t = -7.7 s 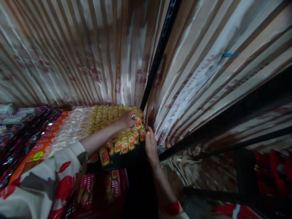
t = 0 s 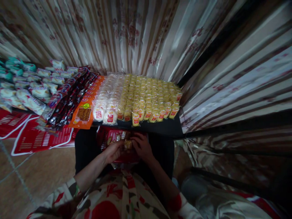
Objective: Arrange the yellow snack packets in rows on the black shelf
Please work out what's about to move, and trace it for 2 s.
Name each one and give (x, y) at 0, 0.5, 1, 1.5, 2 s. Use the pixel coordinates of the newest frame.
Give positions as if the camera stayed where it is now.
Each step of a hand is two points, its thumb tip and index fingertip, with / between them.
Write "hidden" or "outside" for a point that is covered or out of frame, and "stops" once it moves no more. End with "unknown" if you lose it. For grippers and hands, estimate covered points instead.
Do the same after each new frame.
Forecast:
yellow snack packet: (128, 145) (137, 136) (156, 124) (185, 95) (186, 94)
right hand: (134, 141)/(130, 139) (143, 135)/(140, 138) (165, 122)/(159, 124) (190, 111)/(186, 107) (193, 110)/(188, 106)

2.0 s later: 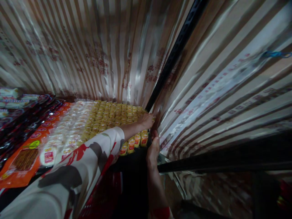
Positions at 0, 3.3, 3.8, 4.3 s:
right hand: (158, 137)/(155, 131) (96, 194)/(95, 191) unknown

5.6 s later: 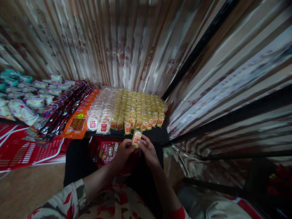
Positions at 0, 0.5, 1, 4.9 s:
yellow snack packet: (136, 139) (144, 134) (163, 112) (165, 111)
left hand: (137, 146)/(135, 144) (146, 129)/(145, 124) (164, 107)/(163, 103) unknown
right hand: (138, 141)/(139, 135) (148, 134)/(146, 128) (164, 122)/(164, 119) (113, 161)/(112, 161)

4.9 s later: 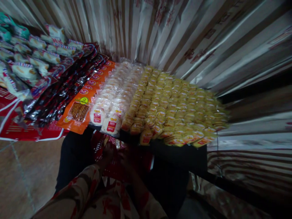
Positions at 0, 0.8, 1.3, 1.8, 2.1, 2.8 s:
yellow snack packet: hidden hidden (134, 164) (166, 170) (206, 151) (240, 132)

